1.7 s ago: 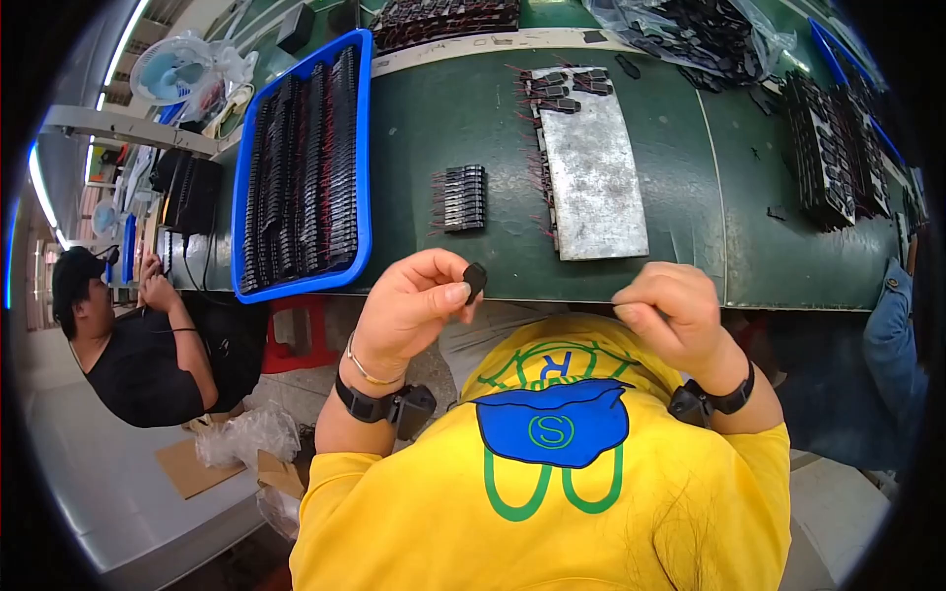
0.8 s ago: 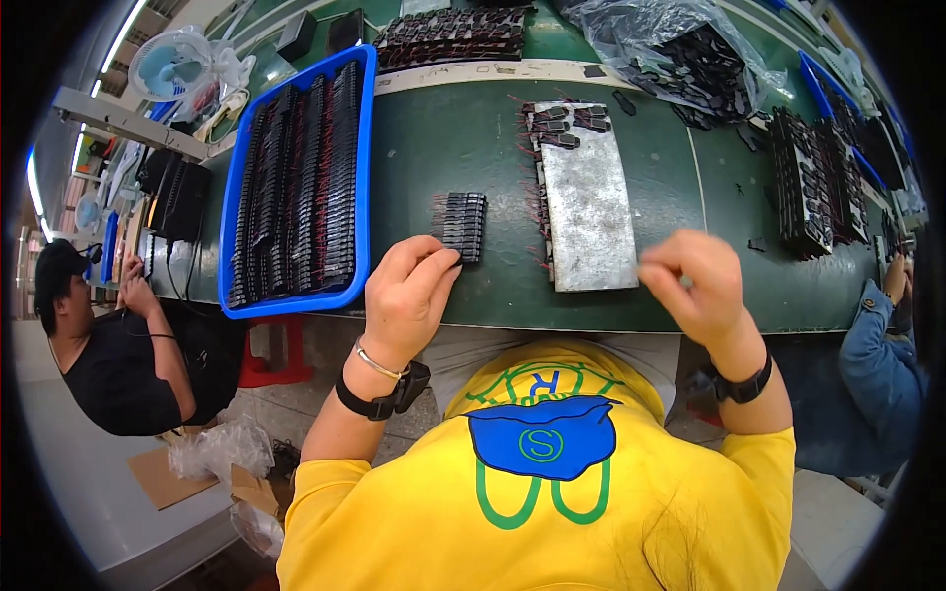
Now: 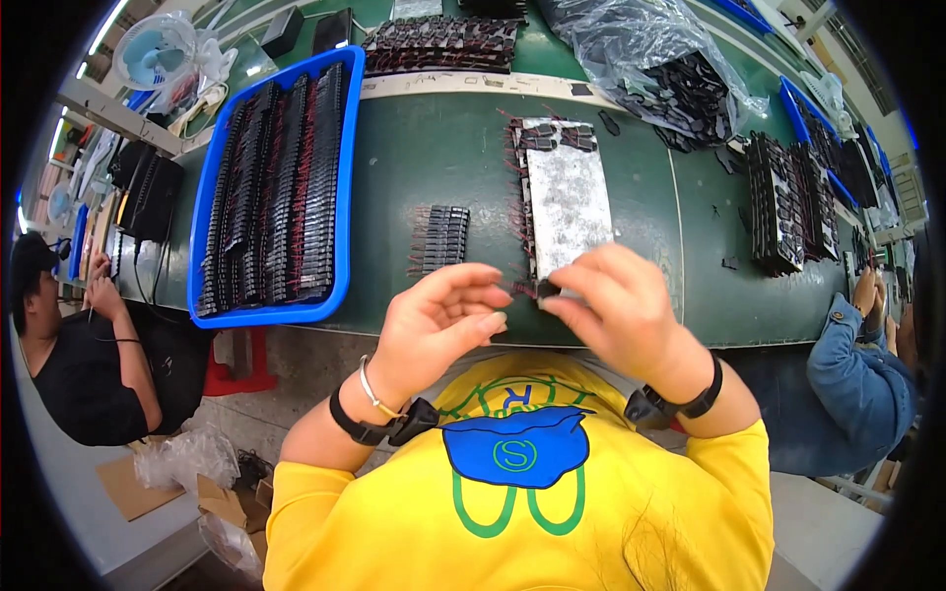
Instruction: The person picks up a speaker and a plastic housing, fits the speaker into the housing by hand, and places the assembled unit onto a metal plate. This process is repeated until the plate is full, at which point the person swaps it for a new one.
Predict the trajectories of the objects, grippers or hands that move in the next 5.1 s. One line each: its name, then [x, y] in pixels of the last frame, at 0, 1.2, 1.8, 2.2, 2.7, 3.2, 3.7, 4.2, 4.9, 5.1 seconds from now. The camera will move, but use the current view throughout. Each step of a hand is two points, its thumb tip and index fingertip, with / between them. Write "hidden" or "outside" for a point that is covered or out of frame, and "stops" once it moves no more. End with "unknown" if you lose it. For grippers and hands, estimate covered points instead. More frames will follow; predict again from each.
black speaker housing with red wires: [547, 288] [561, 323] [565, 332] [572, 327] [590, 331] [606, 300] [582, 312] [547, 333] [519, 334] [538, 330]
black plastic cover: [730, 263] [730, 263] [730, 263] [730, 263] [730, 263] [730, 263] [737, 243] [724, 255] [726, 264] [628, 327]
left hand: [488, 311]/[492, 296] [550, 340]/[557, 331] [541, 321]/[551, 316] [549, 317]/[555, 320] [565, 317]/[569, 325] [586, 289]/[592, 292] [562, 290]/[571, 295] [524, 310]/[535, 312] [489, 318]/[499, 324] [500, 318]/[512, 323]
right hand: [555, 293]/[564, 271] [568, 346]/[572, 323] [578, 345]/[581, 333] [585, 341]/[588, 332] [594, 349]/[609, 325] [626, 317]/[645, 293] [750, 252]/[753, 233] [734, 262]/[742, 247] [722, 282]/[724, 261] [620, 345]/[623, 318]

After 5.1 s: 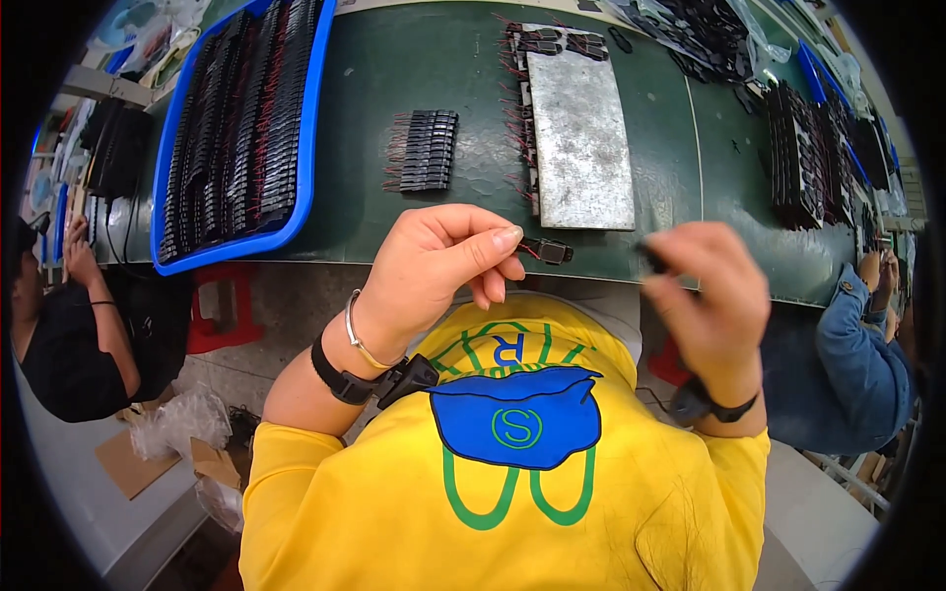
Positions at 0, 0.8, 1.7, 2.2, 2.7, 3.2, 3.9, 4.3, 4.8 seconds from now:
black speaker housing with red wires: [548, 250] [542, 274] [525, 295] [537, 295] [532, 299] [453, 261] [431, 185] [432, 145] [427, 136]
black plastic cover: [652, 259] [550, 273] [533, 292] [544, 292] [538, 300] [455, 260] [430, 180] [432, 139] hidden
black speaker housing with red wires: [540, 49] [540, 49] [540, 49] [540, 49] [540, 49] [540, 49] [540, 49] [546, 48] [544, 218]
left hand: [499, 232]/[514, 240] [507, 252]/[525, 259] [523, 304]/[521, 281] [537, 310]/[538, 282] [527, 326]/[535, 294] [456, 274]/[461, 255] [415, 182]/[413, 163] [418, 141]/[415, 112] [512, 200]/[523, 189]
right hand: [650, 276]/[658, 239] [564, 285]/[559, 251] [562, 308]/[561, 271] [567, 306]/[580, 292] [562, 336]/[578, 310] [546, 326]/[572, 296] [613, 51]/[618, 33] [569, 48]/[567, 31] [568, 230]/[577, 194]

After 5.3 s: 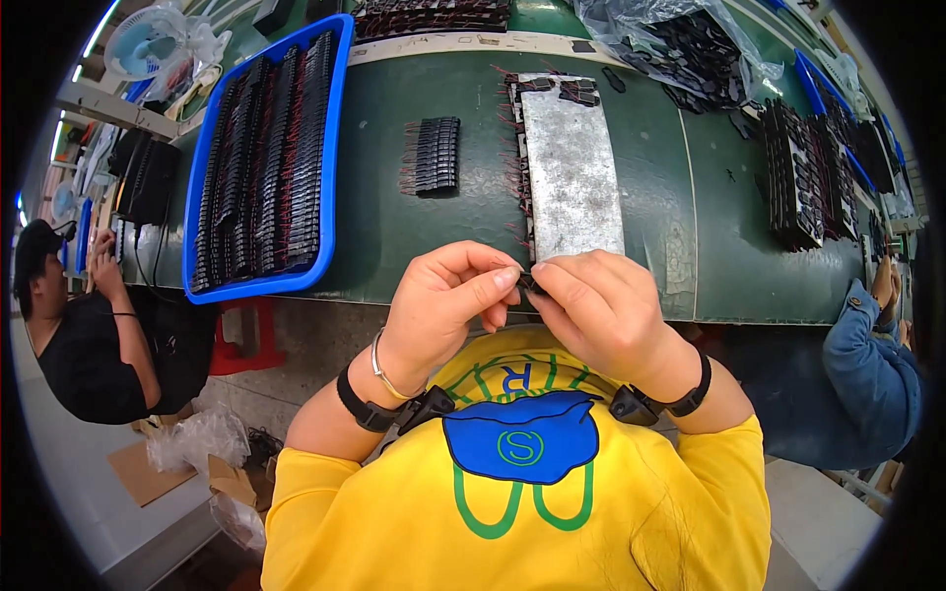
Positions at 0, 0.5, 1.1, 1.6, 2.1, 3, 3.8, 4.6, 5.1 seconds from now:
black speaker housing with red wires: [529, 281] [535, 287] [530, 288] [535, 288] [539, 296] [526, 280] [519, 292] [537, 284] [550, 309]
black plastic cover: hidden hidden hidden hidden hidden hidden [718, 209] [697, 264] [574, 309]
left hand: [502, 273]/[512, 264] [514, 292]/[521, 279] [510, 294]/[515, 278] [511, 277]/[526, 279] [526, 288]/[534, 290] [515, 258]/[525, 264] [504, 273]/[514, 275] [502, 273]/[515, 274] [521, 299]/[530, 296]
right hand: [545, 293]/[544, 270] [549, 305]/[540, 272] [553, 311]/[548, 293] [563, 313]/[556, 302] [569, 318]/[563, 308] [765, 176]/[764, 147] [740, 224]/[733, 196] [693, 274]/[699, 247] [588, 342]/[592, 314]

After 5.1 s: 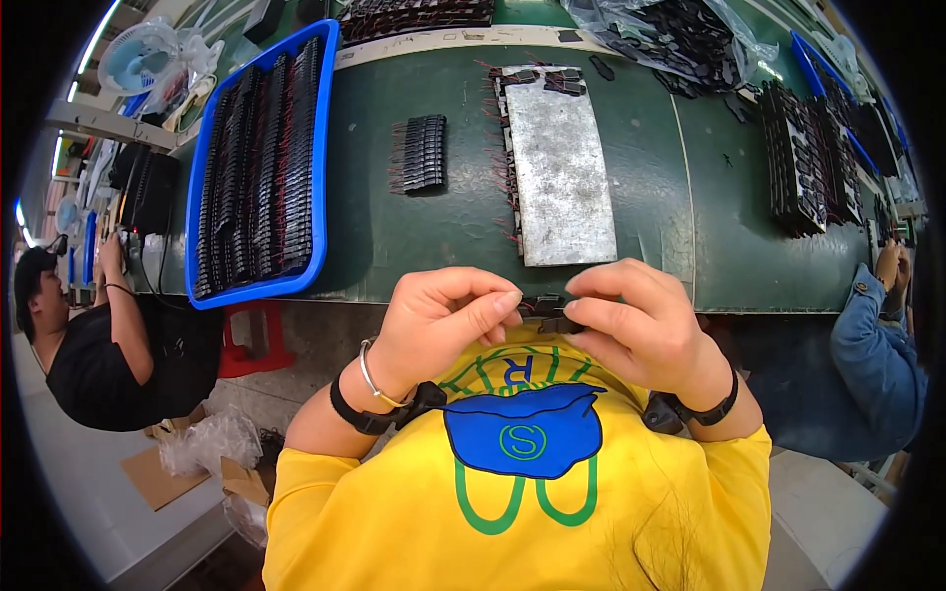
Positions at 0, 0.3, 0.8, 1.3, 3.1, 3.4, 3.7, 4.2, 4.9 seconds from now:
black speaker housing with red wires: [540, 306] [532, 304] [546, 299] [558, 306] [562, 306] [567, 308] [549, 300] [556, 278] [538, 283]
black plastic cover: [562, 306] [578, 315] [667, 228] [667, 228] [667, 228] [667, 228] [667, 228] [685, 232] [661, 236]
left hand: [505, 297]/[515, 294] [495, 285]/[509, 290] [512, 284]/[525, 288] [537, 304]/[537, 293] [537, 294]/[547, 292] [540, 295]/[550, 296] [508, 287]/[519, 285] [523, 276]/[532, 272] [502, 280]/[511, 276]
right hand: [576, 339]/[576, 311] [586, 331]/[591, 302] [654, 276]/[661, 244] [572, 318]/[564, 292] [578, 324]/[574, 309] [583, 329]/[580, 308] [645, 289]/[652, 257] [685, 248]/[698, 230] [672, 250]/[677, 234]

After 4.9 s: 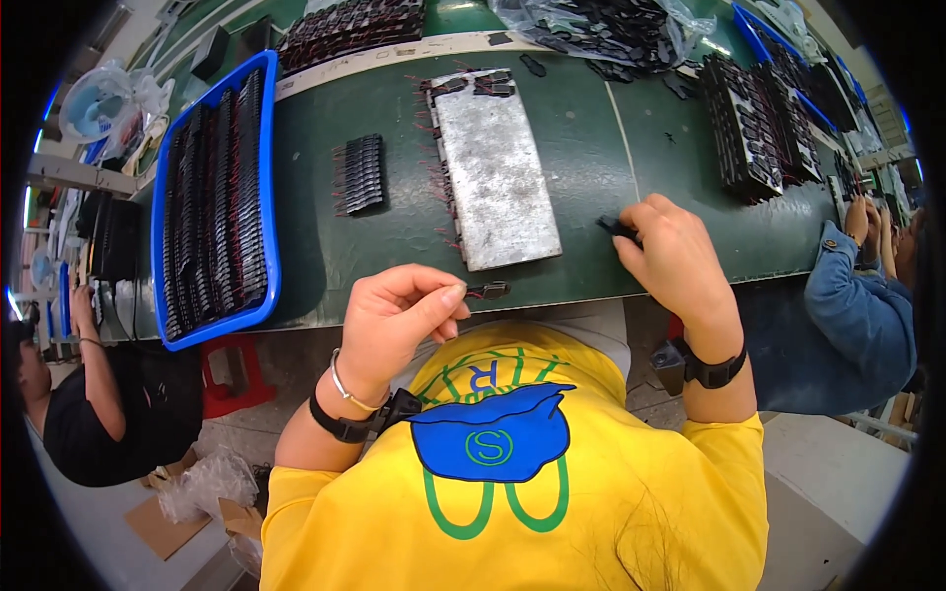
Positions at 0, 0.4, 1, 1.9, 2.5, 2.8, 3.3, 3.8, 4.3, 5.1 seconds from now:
black speaker housing with red wires: [488, 290] [488, 292] [482, 299] [481, 315] [485, 327] [480, 329] [480, 327] [487, 320] [484, 320] [479, 330]
black plastic cover: [616, 228] [642, 230] [490, 307] [483, 314] [487, 325] [483, 327] [482, 325] [489, 318] [486, 318] [480, 327]
left hand: [451, 291]/[460, 286] [449, 290]/[458, 285] [450, 293]/[464, 290] [475, 337]/[468, 309] [451, 322]/[467, 318] [447, 323]/[463, 320] [450, 325]/[463, 321] [458, 322]/[470, 315] [458, 325]/[470, 315] [457, 342]/[451, 325]
right hand: [628, 240]/[632, 223] [640, 260]/[648, 238] [508, 318]/[506, 297] [511, 321]/[506, 307] [513, 335]/[511, 323] [505, 337]/[505, 321] [504, 334]/[504, 317] [513, 329]/[514, 312] [510, 329]/[510, 311] [503, 350]/[509, 304]

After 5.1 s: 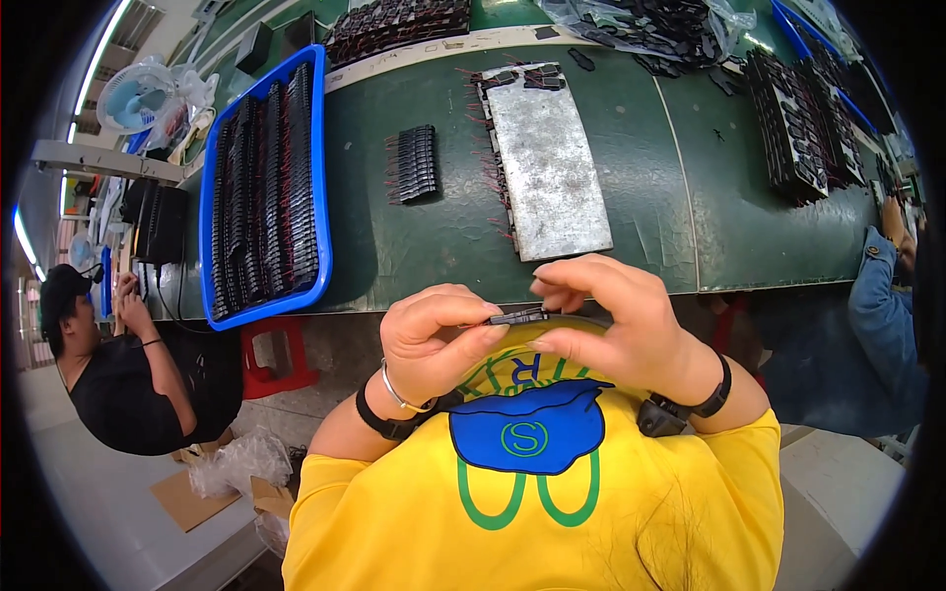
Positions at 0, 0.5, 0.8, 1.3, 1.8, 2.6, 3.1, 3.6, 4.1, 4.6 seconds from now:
black speaker housing with red wires: [517, 318] [513, 331] [518, 334] [518, 342] [518, 338] [516, 328] [511, 325] [420, 226] [405, 205] [398, 211]
black plastic cover: [519, 315] [515, 328] [519, 331] [520, 339] [519, 335] [516, 327] [511, 323] [420, 224] [405, 204] hidden
black speaker housing with red wires: [545, 83] [545, 83] [545, 83] [545, 83] [545, 83] [545, 83] [545, 83] [545, 83] [536, 76] [494, 52]
left hand: [496, 328]/[491, 312] [501, 338]/[492, 323] [504, 344]/[498, 327] [502, 353]/[496, 333] [502, 348]/[497, 322] [501, 342]/[497, 321] [494, 336]/[493, 318] [414, 240]/[406, 232] [396, 218]/[386, 204] [391, 230]/[377, 212]
right hand: [540, 337]/[547, 292] [526, 345]/[528, 318] [532, 343]/[533, 323] [531, 352]/[535, 337] [534, 346]/[535, 335] [524, 337]/[520, 317] [526, 335]/[522, 316] [589, 297]/[585, 273] [517, 80]/[505, 54] [479, 65]/[468, 47]

